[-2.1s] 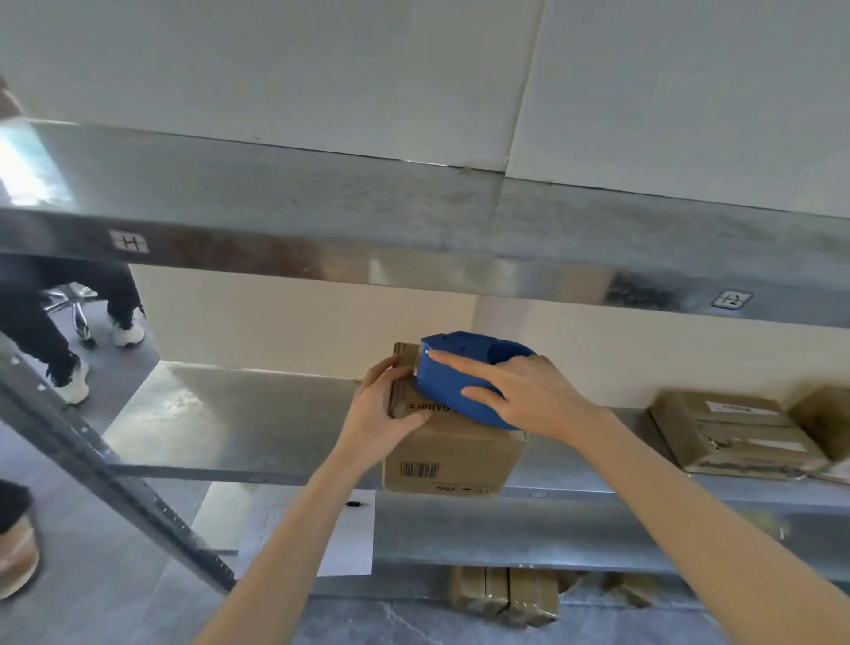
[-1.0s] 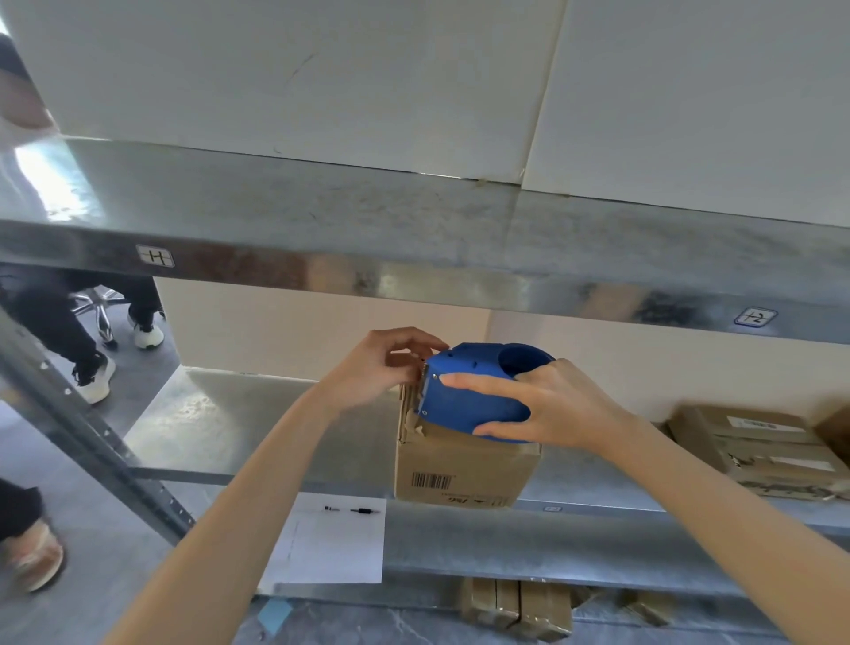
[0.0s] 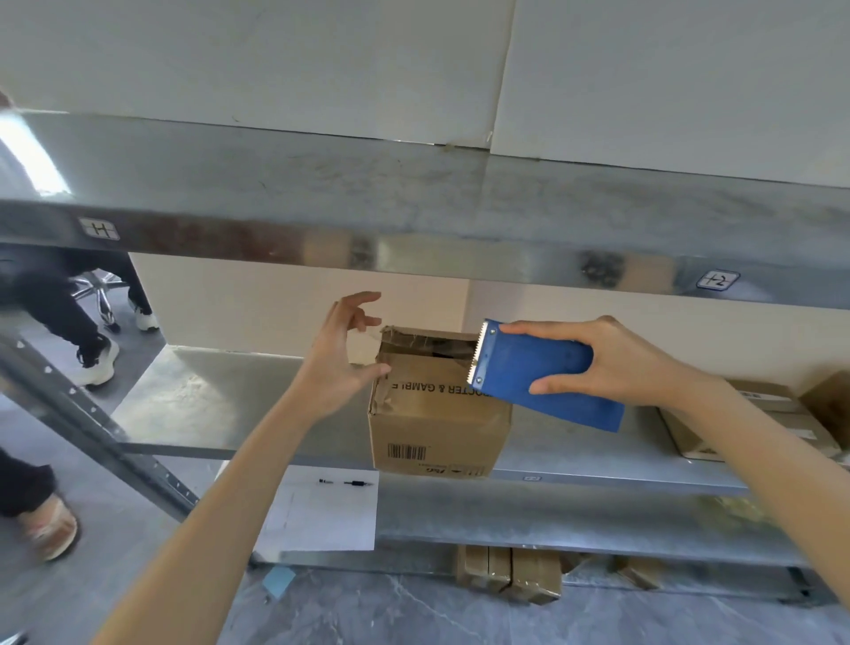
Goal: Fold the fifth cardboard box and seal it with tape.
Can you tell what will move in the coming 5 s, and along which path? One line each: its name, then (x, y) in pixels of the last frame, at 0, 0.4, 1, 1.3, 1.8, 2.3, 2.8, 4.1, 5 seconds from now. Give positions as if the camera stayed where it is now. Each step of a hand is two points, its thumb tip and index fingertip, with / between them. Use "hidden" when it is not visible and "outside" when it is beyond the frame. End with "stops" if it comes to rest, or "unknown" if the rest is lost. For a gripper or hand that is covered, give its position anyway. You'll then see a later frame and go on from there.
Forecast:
brown Procter & Gamble cardboard box: (437, 402) (437, 402) (437, 402) (437, 402) (439, 398) (439, 396) (448, 399) (462, 397) (453, 395)
blue tape dispenser: (545, 376) (539, 369) (530, 358) (529, 360) (525, 360) (524, 362) (534, 366) (569, 386) (537, 396)
left hand: (392, 370)/(382, 300) (390, 376)/(387, 319) (370, 359)/(364, 329) (360, 365)/(353, 343) (368, 374)/(371, 363) (411, 360)/(415, 333) (440, 375)/(427, 338) (454, 378)/(434, 337) (453, 378)/(434, 337)
right hand: (527, 384)/(506, 324) (514, 367)/(491, 323) (500, 359)/(477, 328) (500, 362)/(477, 329) (500, 364)/(477, 329) (501, 351)/(476, 325) (517, 362)/(484, 331) (535, 388)/(505, 358) (521, 406)/(528, 360)

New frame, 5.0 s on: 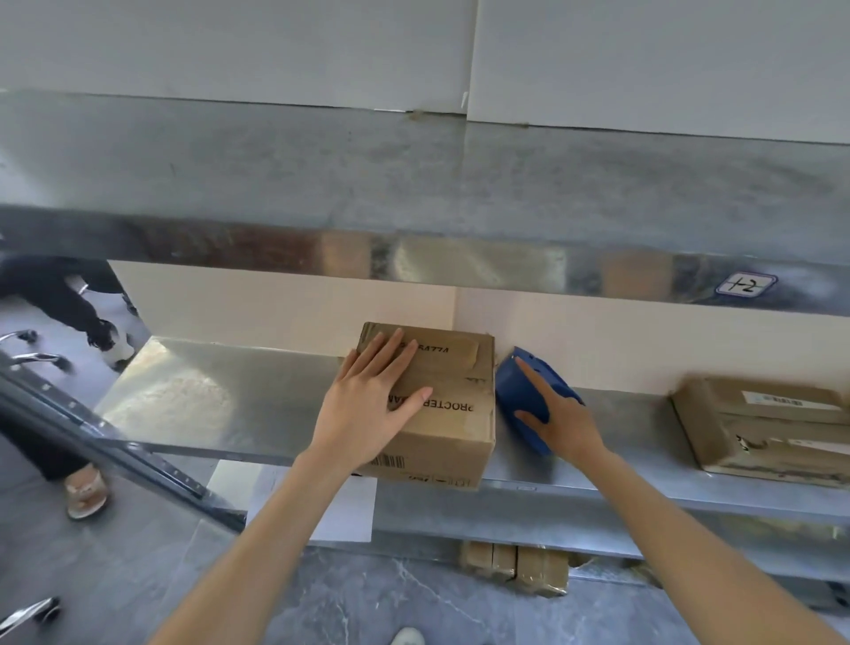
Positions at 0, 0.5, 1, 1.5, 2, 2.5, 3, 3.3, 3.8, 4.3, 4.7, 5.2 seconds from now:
brown Procter & Gamble cardboard box: (428, 404) (427, 404) (421, 405) (403, 401) (407, 401) (410, 402) (421, 410) (446, 424) (475, 425) (474, 421) (466, 428) (459, 449)
blue tape dispenser: (534, 399) (532, 400) (550, 399) (550, 399) (550, 399) (550, 399) (550, 399) (550, 399) (534, 401) (539, 399) (546, 395) (569, 382)
left hand: (427, 386)/(412, 335) (420, 389)/(407, 343) (416, 391)/(408, 351) (415, 404)/(391, 334) (420, 404)/(398, 332) (407, 414)/(378, 339) (381, 385)/(349, 362) (432, 409)/(377, 367) (438, 410)/(393, 368) (437, 411)/(392, 371) (436, 414)/(392, 372) (429, 409)/(404, 371)
right hand: (517, 409)/(527, 358) (519, 409)/(526, 356) (480, 349)/(480, 323) (432, 381)/(414, 344) (444, 364)/(454, 319) (466, 366)/(469, 333) (445, 393)/(459, 351) (438, 411)/(442, 371) (530, 409)/(532, 375) (529, 418)/(515, 366) (540, 411)/(518, 355) (557, 389)/(541, 332)

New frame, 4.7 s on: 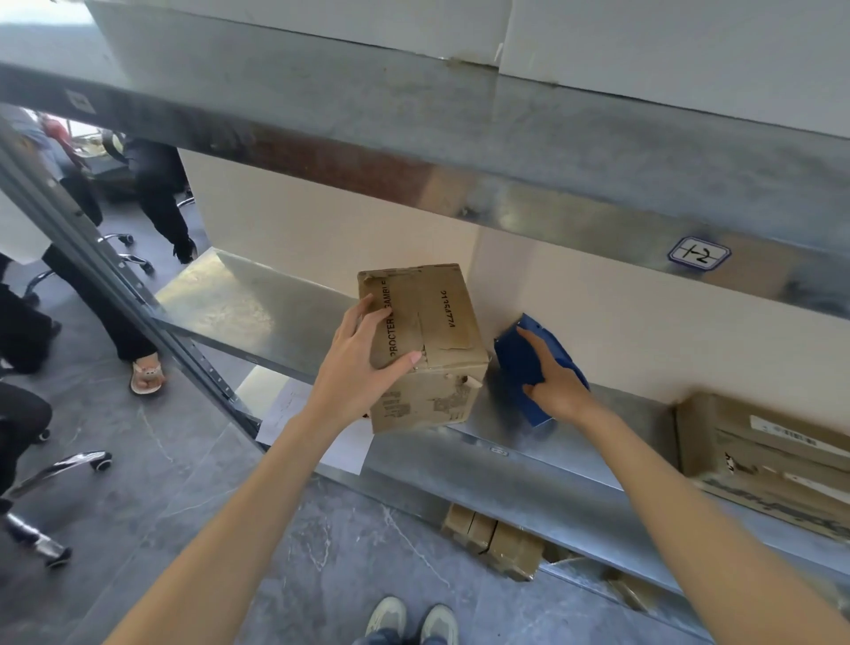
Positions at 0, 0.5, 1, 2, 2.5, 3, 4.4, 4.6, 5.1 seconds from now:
brown Procter & Gamble cardboard box: (421, 347) (407, 360) (377, 362) (377, 362) (377, 362) (377, 362) (401, 358) (403, 358) (395, 354)
blue tape dispenser: (538, 370) (542, 344) (449, 376) (445, 402) (447, 407) (489, 416) (534, 409) (533, 406) (526, 394)
left hand: (418, 350)/(390, 307) (412, 343)/(400, 307) (385, 343)/(419, 313) (375, 371)/(405, 345) (386, 364)/(411, 351) (346, 367)/(346, 346) (358, 362)/(367, 350) (362, 370)/(367, 351) (394, 389)/(378, 349)
right hand: (529, 383)/(521, 326) (531, 349)/(527, 292) (444, 391)/(412, 332) (439, 424)/(399, 364) (442, 433)/(397, 371) (483, 426)/(443, 380) (519, 416)/(490, 368) (519, 414)/(490, 368) (511, 399)/(481, 355)

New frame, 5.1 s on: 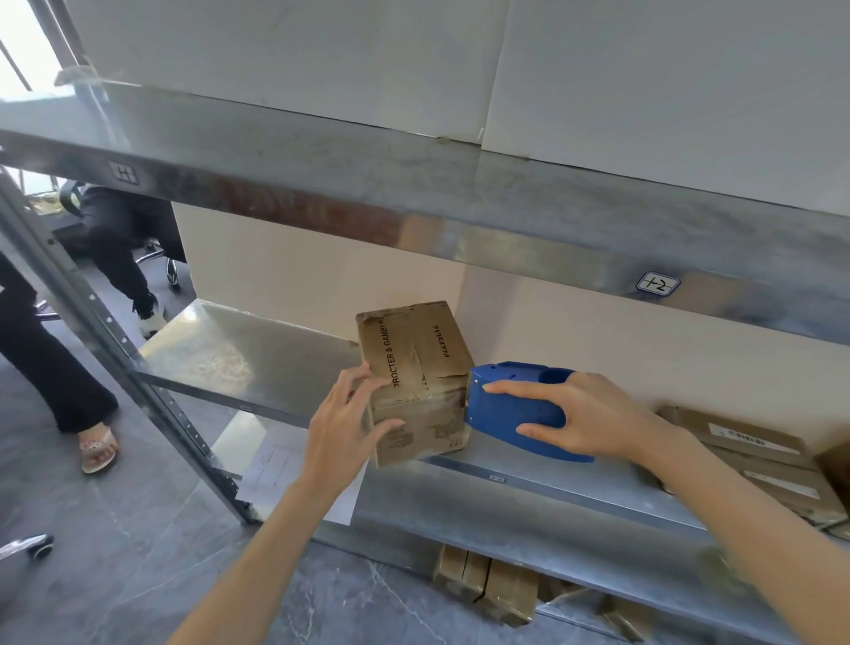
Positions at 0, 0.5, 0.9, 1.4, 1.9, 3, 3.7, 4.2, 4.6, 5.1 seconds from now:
brown Procter & Gamble cardboard box: (416, 382) (406, 376) (413, 374) (413, 375) (418, 372) stops
blue tape dispenser: (530, 410) (509, 412) (530, 414) (548, 410) (524, 397) (503, 398) (510, 381) stops
left hand: (402, 420)/(385, 384) (370, 414)/(368, 367) (379, 412)/(376, 366) (377, 412)/(375, 365) (385, 409)/(380, 367) (385, 409)/(380, 363) (382, 401)/(381, 365) (405, 399)/(383, 365) (386, 402)/(381, 362) (375, 386)/(383, 365)
right hand: (514, 418)/(487, 379) (497, 433)/(463, 396) (525, 434)/(495, 396) (536, 421)/(507, 386) (489, 403)/(472, 360) (493, 407)/(501, 365) (442, 398)/(442, 362) (419, 400)/(440, 366) (442, 403)/(439, 361) (443, 385)/(443, 366)

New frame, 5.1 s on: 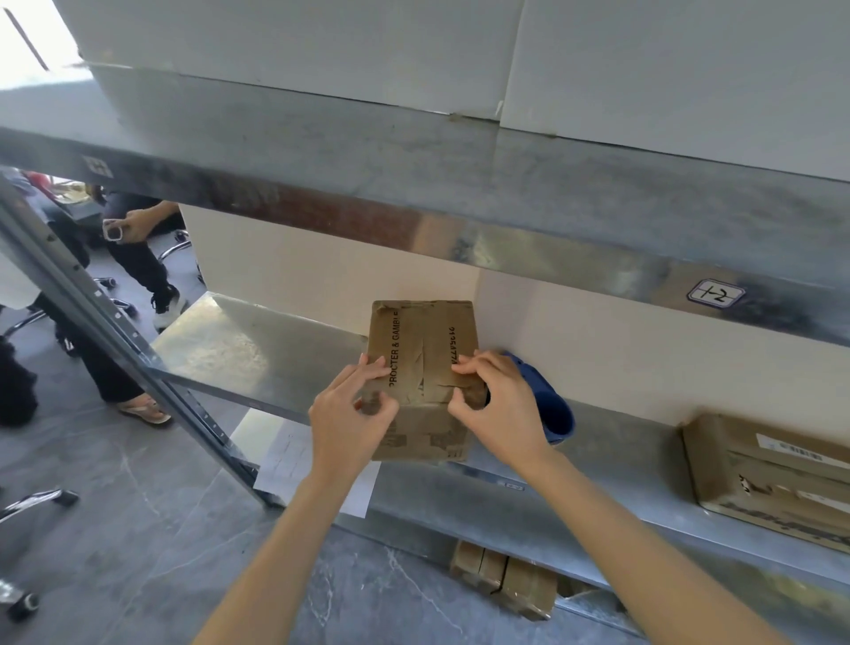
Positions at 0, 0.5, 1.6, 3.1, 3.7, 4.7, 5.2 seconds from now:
brown Procter & Gamble cardboard box: (422, 380) (423, 379) (422, 379) (396, 370) (411, 372) stops
left hand: (381, 393)/(390, 370) (370, 386)/(389, 370) (397, 416)/(388, 366) (361, 375)/(325, 345) (386, 380)/(356, 334) (360, 389)/(334, 364) (354, 397)/(332, 374)
right hand: (456, 391)/(455, 370) (472, 381)/(456, 364) (467, 424)/(453, 368) (414, 421)/(408, 366) (430, 400)/(434, 349) (510, 424)/(499, 377) (516, 427)/(503, 377)

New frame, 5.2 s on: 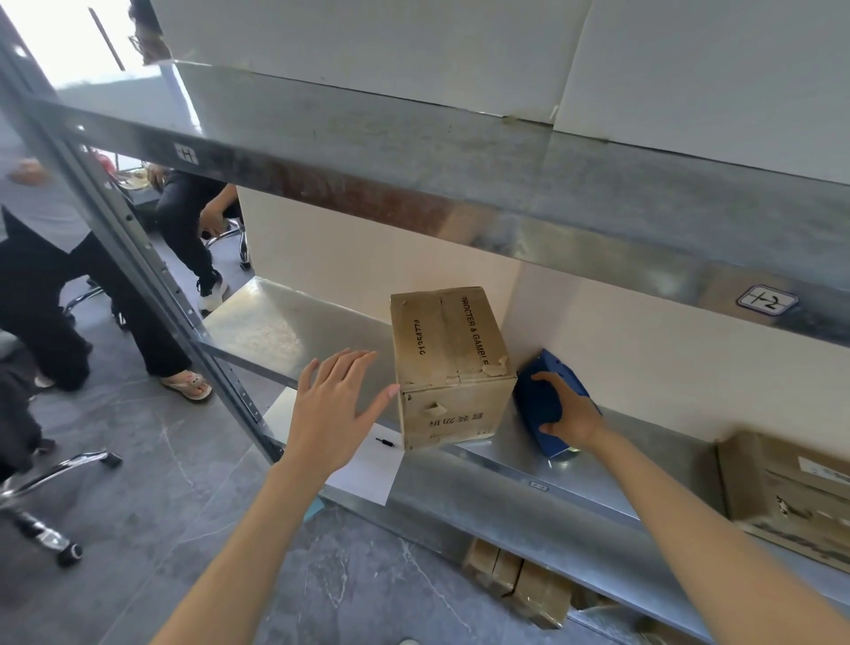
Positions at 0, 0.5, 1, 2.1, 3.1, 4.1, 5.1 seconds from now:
blue tape dispenser: (554, 404) (585, 401) (524, 415) (560, 445) (567, 453) (568, 421) (534, 422)
left hand: (394, 382)/(372, 359) (432, 375)/(421, 345) (432, 361)/(476, 329) (371, 377)/(376, 362) (390, 401)/(403, 386) (417, 394)/(431, 373) (414, 408)/(415, 353)
right hand: (544, 428)/(535, 378) (564, 390)/(568, 351) (506, 419)/(483, 365) (537, 435)/(507, 390) (548, 445)/(516, 405) (556, 429)/(527, 387) (518, 439)/(488, 392)

